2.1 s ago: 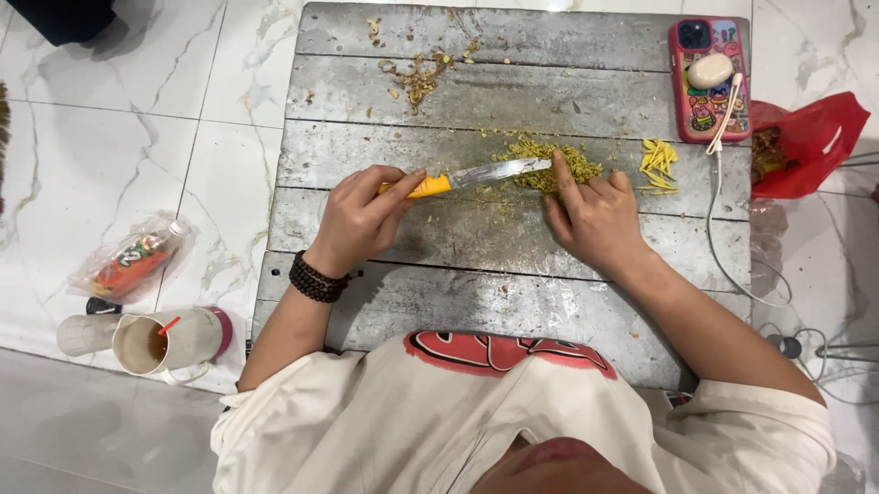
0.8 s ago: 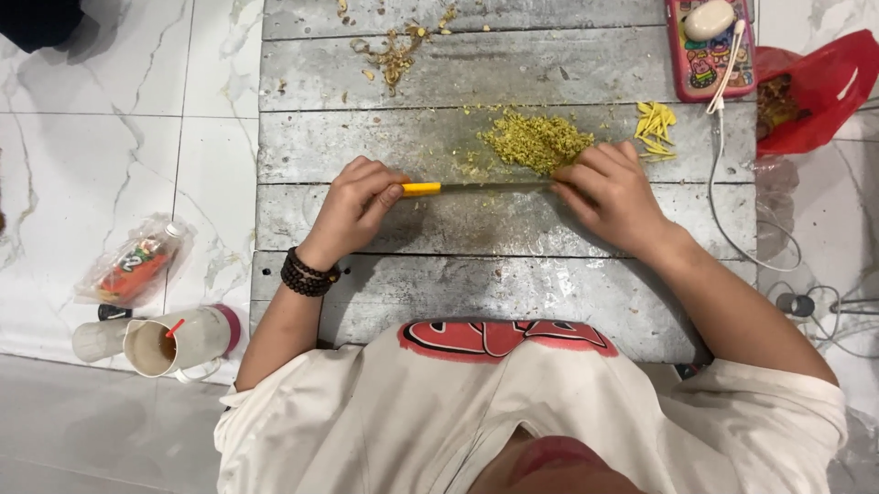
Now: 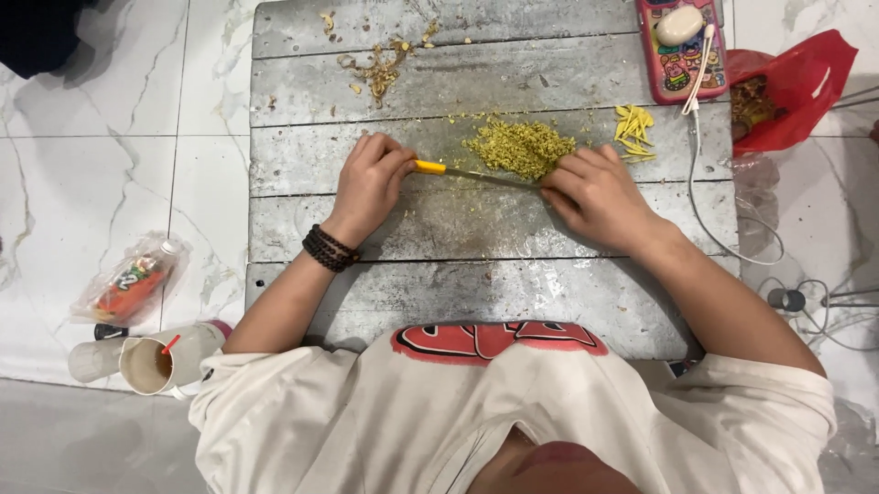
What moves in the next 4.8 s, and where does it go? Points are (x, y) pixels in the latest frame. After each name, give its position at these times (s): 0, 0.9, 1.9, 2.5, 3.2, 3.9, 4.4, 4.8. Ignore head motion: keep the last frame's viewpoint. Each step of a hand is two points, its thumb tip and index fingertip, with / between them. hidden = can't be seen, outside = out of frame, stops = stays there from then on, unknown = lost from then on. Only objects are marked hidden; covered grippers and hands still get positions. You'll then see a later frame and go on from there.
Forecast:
yellow-handled knife: (461, 173) (490, 153) (490, 153) (490, 143) (484, 145) stops
left hand: (413, 161)/(413, 162) (453, 143)/(458, 143) (449, 139)/(465, 139) (451, 130)/(471, 128) (447, 136)/(465, 134) (445, 141)/(463, 136) (450, 141)/(463, 137) (454, 140)/(467, 135)
right hand: (544, 192)/(544, 191) (566, 177)/(576, 174) (567, 175)/(585, 178) (570, 169)/(579, 177) (570, 172)/(574, 178) (557, 164)/(551, 158) (538, 172)/(539, 162) (559, 168)/(568, 162)

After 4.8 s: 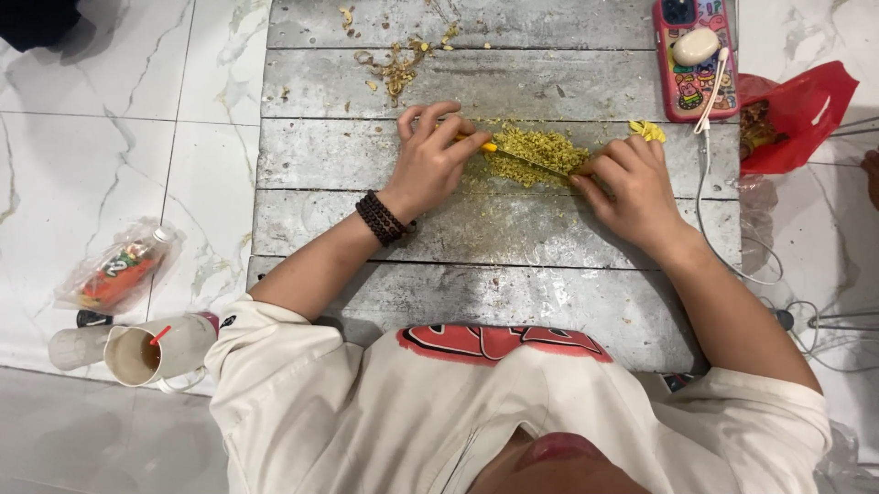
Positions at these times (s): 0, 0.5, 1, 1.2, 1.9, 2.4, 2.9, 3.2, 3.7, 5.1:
yellow-handled knife: (500, 152) (505, 152) (505, 145) (504, 140) (503, 151) (503, 154) (506, 154) (511, 150) (506, 150) (519, 142)
left hand: (472, 144)/(485, 140) (478, 144)/(489, 138) (474, 138)/(486, 131) (473, 138)/(484, 132) (466, 144)/(484, 142) (468, 145)/(485, 144) (469, 142)/(491, 140) (484, 146)/(498, 137) (469, 137)/(479, 142) (493, 133)/(502, 133)
right hand: (575, 178)/(585, 173) (583, 174)/(593, 173) (591, 161)/(600, 161) (591, 156)/(599, 156) (582, 172)/(591, 170) (585, 175)/(595, 172) (585, 174)/(596, 170) (581, 175)/(593, 174) (587, 169)/(596, 174) (591, 174)/(609, 172)

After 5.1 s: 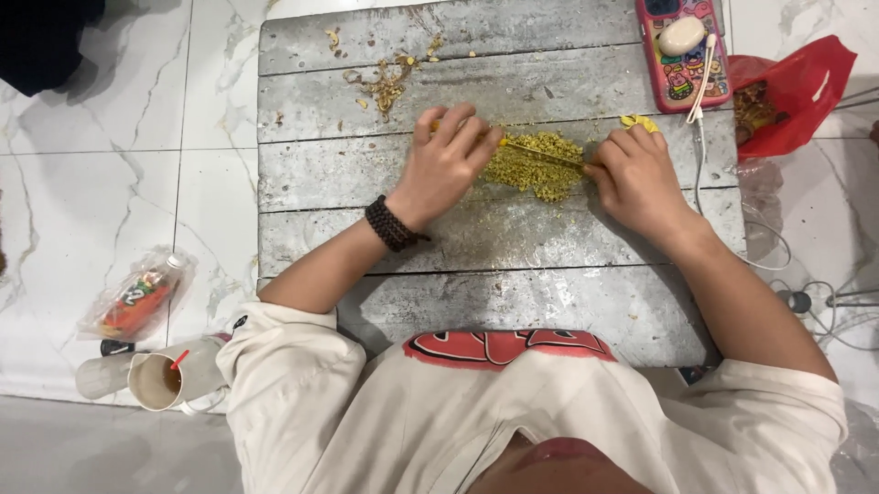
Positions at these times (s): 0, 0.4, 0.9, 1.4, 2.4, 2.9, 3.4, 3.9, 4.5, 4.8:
yellow-handled knife: (508, 144) (503, 148) (500, 155) (505, 155) (510, 169) (509, 203) (500, 157) (490, 164) (490, 152) (493, 142)
left hand: (480, 138)/(490, 138) (473, 141)/(485, 141) (471, 149)/(480, 145) (474, 151)/(482, 150) (472, 162)/(478, 165) (485, 202)/(484, 198) (474, 147)/(479, 149) (464, 154)/(467, 156) (465, 153)/(471, 141) (466, 148)/(483, 135)
right hand: (584, 169)/(601, 166) (583, 172)/(600, 169) (581, 168)/(597, 167) (588, 167)/(604, 166) (587, 171)/(602, 170) (595, 199)/(608, 191) (575, 168)/(588, 168) (570, 179)/(581, 175) stops

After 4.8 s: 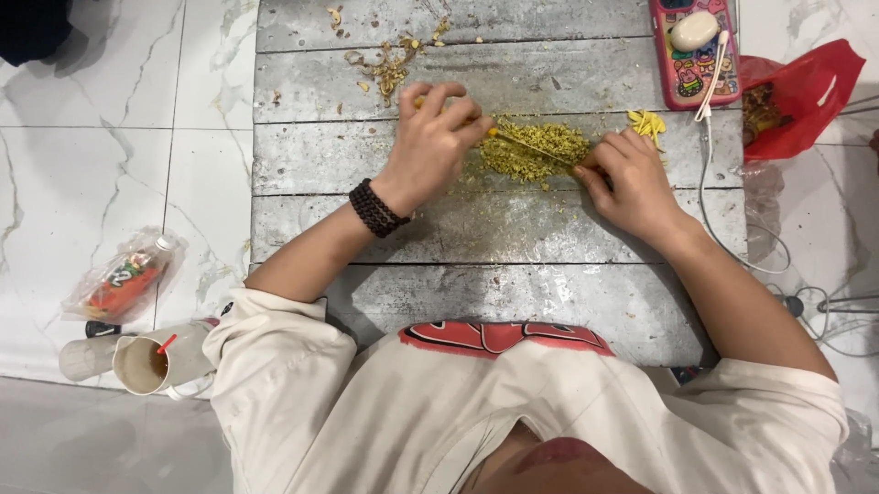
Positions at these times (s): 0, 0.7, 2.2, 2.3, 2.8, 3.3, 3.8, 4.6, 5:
yellow-handled knife: (499, 133) (499, 137) (495, 145) (494, 157) (491, 161) (490, 166) (490, 138) (484, 147) (490, 139)
left hand: (471, 138)/(489, 125) (475, 140)/(492, 127) (471, 144)/(480, 146) (473, 149)/(483, 150) (468, 153)/(482, 151) (459, 169)/(463, 158) (472, 143)/(484, 125) (478, 143)/(473, 145) (470, 130)/(480, 136)
right hand: (575, 173)/(591, 171) (577, 175)/(592, 175) (580, 175)/(588, 174) (580, 173)/(592, 170) (580, 173)/(595, 169) (564, 176)/(579, 175) (567, 176)/(584, 178) (562, 185)/(575, 181) (566, 184)/(578, 184)

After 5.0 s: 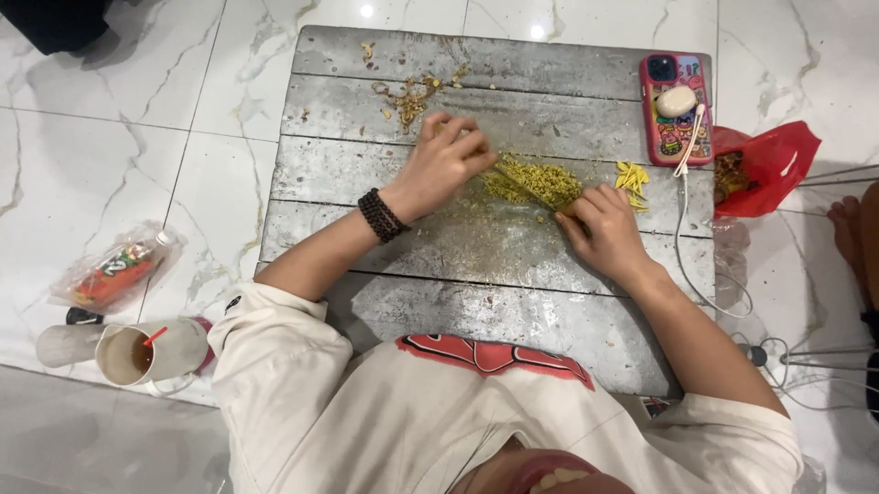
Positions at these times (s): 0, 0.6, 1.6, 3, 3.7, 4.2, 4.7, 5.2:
yellow-handled knife: (496, 169) (486, 167) (515, 189) (503, 186) stops
left hand: (479, 158)/(488, 165) (453, 157)/(475, 150) (484, 212)/(501, 194) (490, 189)/(499, 172) (496, 172)/(497, 176) (500, 182)/(497, 185) (494, 179)/(499, 181) (504, 178)/(506, 179)
right hand: (559, 216)/(570, 217) (563, 207)/(574, 196) (590, 199)/(588, 187) (571, 204)/(584, 204) (570, 206)/(587, 208) stops

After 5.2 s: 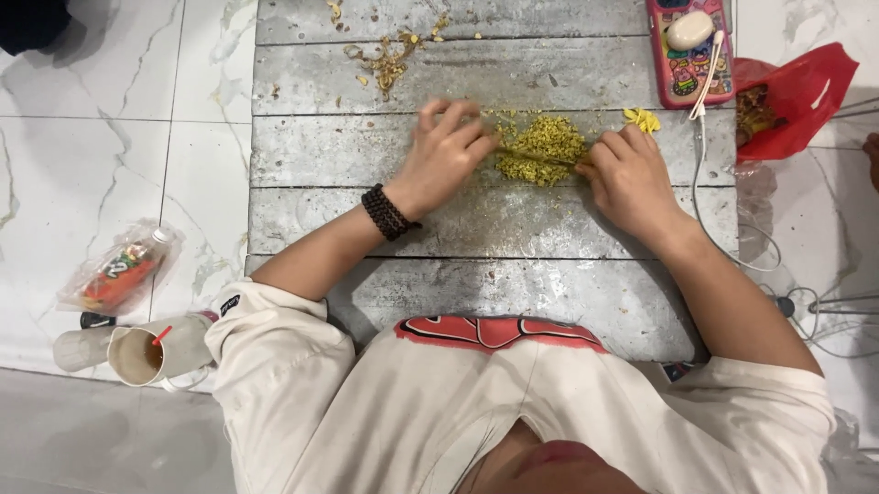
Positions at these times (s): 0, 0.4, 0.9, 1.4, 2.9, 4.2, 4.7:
left hand: (495, 143)/(497, 144) (493, 145)/(494, 149) (497, 146)/(492, 152) (494, 146)/(498, 153) (508, 178)/(515, 176) (482, 146)/(484, 144) (482, 142)/(487, 140)

